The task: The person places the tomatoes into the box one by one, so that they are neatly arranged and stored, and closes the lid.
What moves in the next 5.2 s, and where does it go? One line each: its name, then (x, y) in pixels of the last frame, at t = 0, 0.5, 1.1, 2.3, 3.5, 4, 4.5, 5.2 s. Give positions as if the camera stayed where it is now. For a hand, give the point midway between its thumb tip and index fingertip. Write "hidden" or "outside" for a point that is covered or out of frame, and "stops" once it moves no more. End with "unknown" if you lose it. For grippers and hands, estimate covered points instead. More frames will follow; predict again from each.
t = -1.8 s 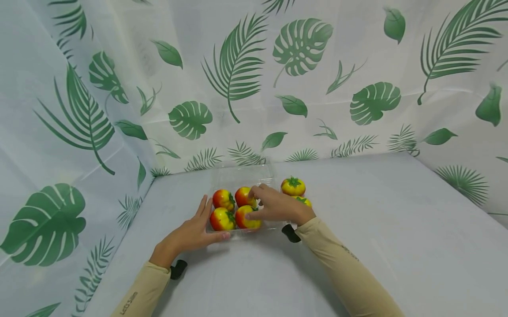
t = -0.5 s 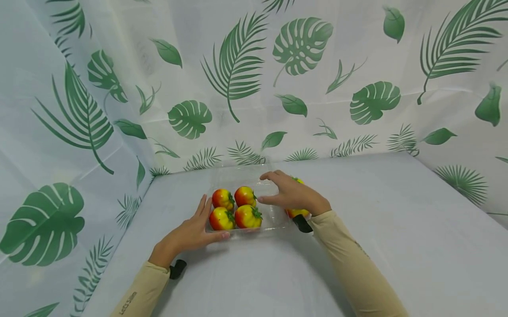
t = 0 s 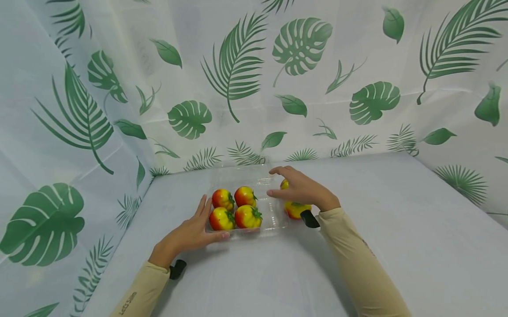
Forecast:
red and yellow tomato: (287, 186) (287, 186) (287, 186) (293, 185) (298, 185) stops
right hand: (277, 183) (285, 180) (294, 182) (301, 185) (306, 184) (308, 184) (308, 184) (310, 181)

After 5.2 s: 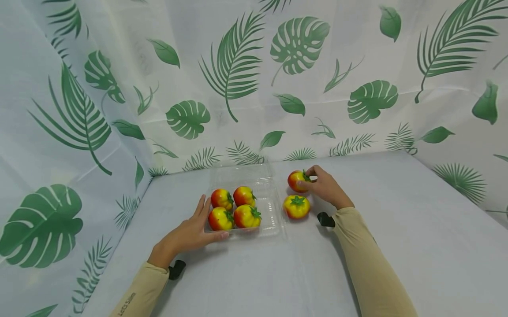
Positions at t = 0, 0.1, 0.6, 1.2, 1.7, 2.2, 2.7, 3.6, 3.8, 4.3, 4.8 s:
red and yellow tomato: (298, 181) (299, 181) (297, 178) (290, 176) (286, 177) (282, 176) (278, 175) (270, 180) (268, 183) (266, 188) (264, 192)
right hand: (309, 180) (309, 180) (308, 176) (301, 172) (290, 172) (285, 174) (282, 171) (273, 179) (272, 181) (269, 188) (267, 193)

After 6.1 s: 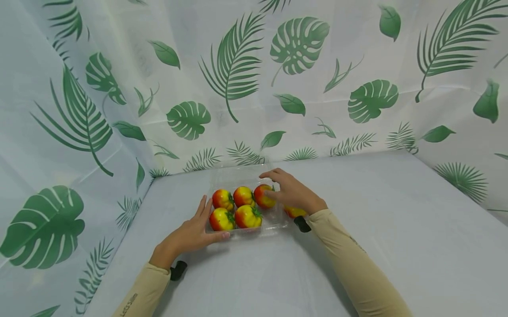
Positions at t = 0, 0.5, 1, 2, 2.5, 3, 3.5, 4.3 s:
red and yellow tomato: (295, 210) (295, 210) (295, 210) (295, 210) (295, 206) (294, 207) (295, 206) (299, 193)
right hand: (270, 187) (283, 177) (292, 183) (298, 194) (296, 203) (295, 210) (295, 208) (301, 194)

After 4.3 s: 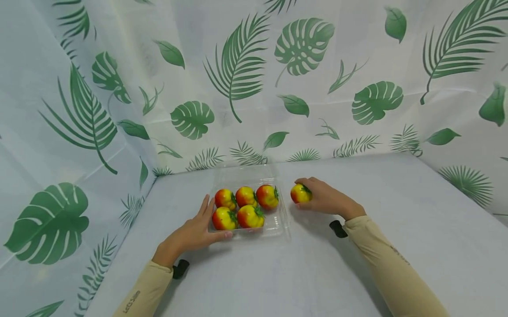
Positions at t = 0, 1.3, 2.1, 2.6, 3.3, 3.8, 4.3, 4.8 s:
red and yellow tomato: (302, 194) (287, 186) (271, 196) (270, 202) (271, 205) (270, 210) (271, 214) (271, 214)
right hand: (303, 195) (289, 188) (275, 197) (269, 202) (273, 206) (272, 211) stops

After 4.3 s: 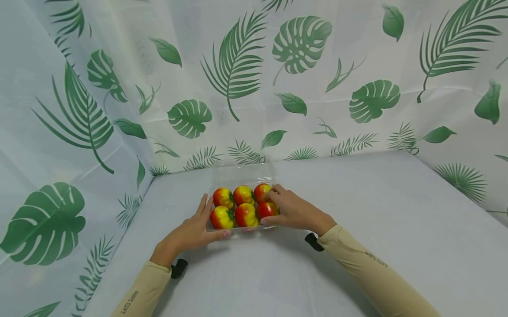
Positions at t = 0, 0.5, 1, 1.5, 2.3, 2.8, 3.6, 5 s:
left hand: (230, 214) (230, 214) (229, 213) (217, 199) (214, 184) (221, 186) (217, 185) (218, 192)
right hand: (270, 211) (271, 211) (281, 190) (290, 182) (283, 182) (284, 182) (287, 179) (288, 187)

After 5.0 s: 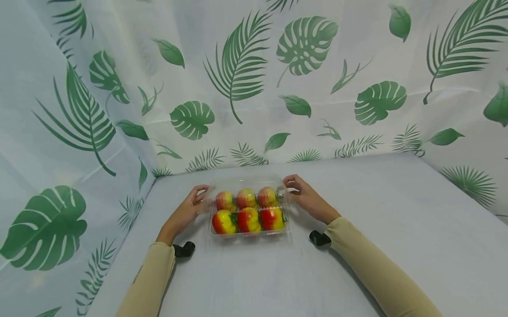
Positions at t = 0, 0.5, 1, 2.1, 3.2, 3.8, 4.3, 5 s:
left hand: (221, 194) (220, 195) (220, 194) (219, 205) (220, 228) stops

